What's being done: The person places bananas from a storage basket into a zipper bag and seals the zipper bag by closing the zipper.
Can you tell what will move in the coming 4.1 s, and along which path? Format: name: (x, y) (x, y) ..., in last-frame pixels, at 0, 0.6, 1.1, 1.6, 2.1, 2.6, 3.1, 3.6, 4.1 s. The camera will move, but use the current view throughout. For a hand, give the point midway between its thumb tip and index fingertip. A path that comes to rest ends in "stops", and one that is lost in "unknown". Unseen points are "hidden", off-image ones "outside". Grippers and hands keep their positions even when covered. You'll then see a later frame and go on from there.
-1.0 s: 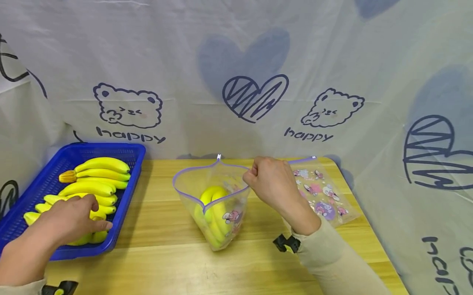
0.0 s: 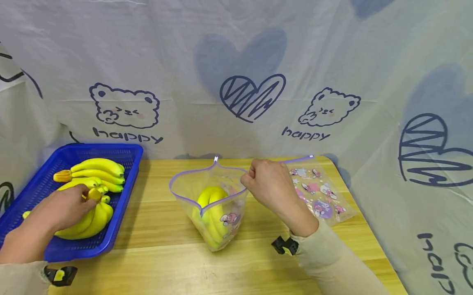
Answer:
large yellow banana bunch: (80, 217) (81, 214) (81, 214) (93, 202) (95, 201) (94, 200) (93, 182) (124, 170) (158, 176)
yellow banana bunch: (81, 184) (73, 188) (74, 189) (81, 178) (64, 195) (69, 212) stops
left hand: (99, 192) (114, 193) (105, 211) (104, 183) (114, 193) (109, 202) (103, 188) (126, 171) (165, 172)

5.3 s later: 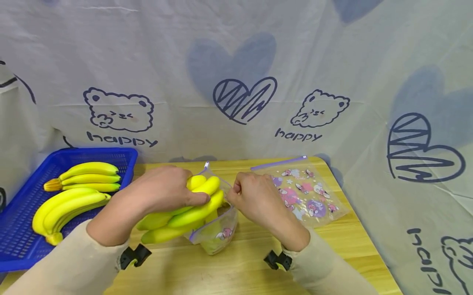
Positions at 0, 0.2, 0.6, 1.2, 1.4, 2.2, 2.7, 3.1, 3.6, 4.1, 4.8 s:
clear zipper bag with cartoon print: (217, 225) (217, 226) (216, 225) (223, 213) (223, 214) (227, 209) (217, 212) (219, 201) (218, 213) (220, 211) (222, 211)
large yellow banana bunch: (185, 211) (190, 210) (198, 210) (212, 205) (215, 206) (225, 194) (223, 192) (226, 185) (220, 198) (219, 203) (220, 207)
small yellow banana bunch: (212, 237) (212, 237) (212, 237) (212, 237) (212, 237) (212, 237) (206, 234) (209, 225) (214, 238) (217, 240) (223, 242)
left hand: (199, 194) (199, 187) (201, 170) (212, 173) (211, 175) (194, 179) (204, 170) (203, 162) (208, 190) (211, 202) (211, 199)
right hand: (235, 191) (233, 194) (230, 198) (232, 192) (231, 192) (245, 178) (246, 185) (248, 181) (241, 187) stops

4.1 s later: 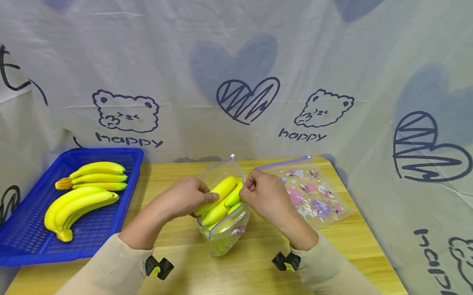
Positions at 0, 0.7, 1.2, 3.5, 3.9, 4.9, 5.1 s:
clear zipper bag with cartoon print: (223, 210) (225, 210) (232, 210) (231, 199) (224, 195) (218, 203) (218, 202)
large yellow banana bunch: (222, 202) (222, 206) (229, 204) (231, 186) (226, 183) (217, 192) (217, 192)
small yellow banana bunch: (220, 238) (225, 240) (231, 237) (227, 219) (223, 212) (218, 220) (218, 220)
left hand: (214, 200) (214, 198) (225, 194) (191, 166) (174, 183) stops

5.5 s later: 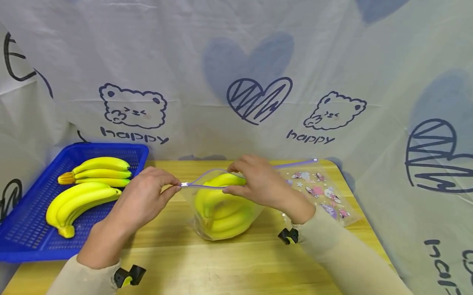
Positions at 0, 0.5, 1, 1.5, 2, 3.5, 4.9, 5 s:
clear zipper bag with cartoon print: (225, 206) (227, 209) (228, 210) (227, 209) (225, 210) (217, 208) (215, 170) (216, 171)
large yellow banana bunch: (220, 195) (222, 199) (223, 200) (221, 201) (217, 202) (216, 199) (215, 162) (216, 166)
small yellow banana bunch: (227, 223) (224, 227) (225, 227) (225, 227) (225, 227) (220, 225) (216, 184) (217, 182)
left hand: (182, 185) (182, 186) (182, 187) (178, 191) (187, 191) (173, 191) (171, 156) (174, 172)
right hand: (226, 180) (186, 185) (188, 185) (197, 184) (202, 185) (234, 183) (255, 152) (254, 166)

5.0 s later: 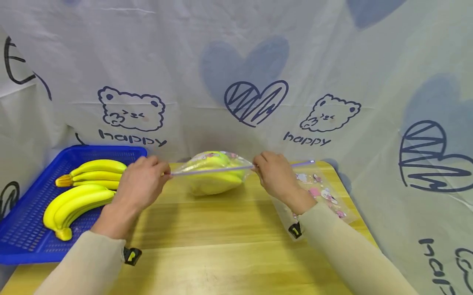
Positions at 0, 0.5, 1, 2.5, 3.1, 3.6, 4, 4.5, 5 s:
clear zipper bag with cartoon print: (214, 173) (215, 199) (211, 196) (196, 175) stops
clear zipper bag with cartoon print: (318, 193) (318, 193) (318, 193) (318, 193) (318, 193) (318, 193) (314, 198) (309, 198) (294, 211)
large yellow banana bunch: (214, 167) (215, 207) (212, 205) (196, 184) stops
small yellow banana bunch: (215, 184) (220, 182) (214, 181) (198, 162) stops
left hand: (172, 174) (175, 227) (211, 205) (191, 178) (188, 183) (196, 196) (214, 216) (218, 226) (218, 228)
right hand: (252, 167) (249, 217) (226, 204) (214, 183) (220, 192) (254, 189) (272, 195) (276, 214) (287, 244)

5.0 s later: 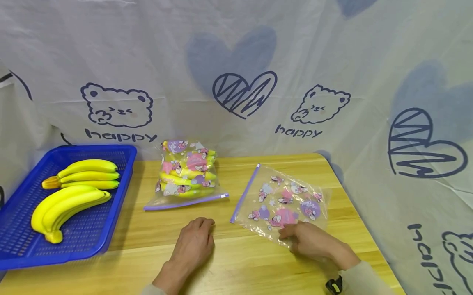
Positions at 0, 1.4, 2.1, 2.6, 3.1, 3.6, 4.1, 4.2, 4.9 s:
clear zipper bag with cartoon print: (282, 205) (268, 239) (248, 245) (249, 243) (254, 243) (255, 242) (262, 239) (261, 238) (235, 222)
left hand: (211, 224) (237, 230) (218, 244) (212, 235) (198, 235) (197, 236) (213, 234) (219, 233) (204, 213)
right hand: (281, 236) (257, 242) (240, 252) (242, 240) (218, 233) (213, 237) (223, 231) (224, 226) (242, 196)

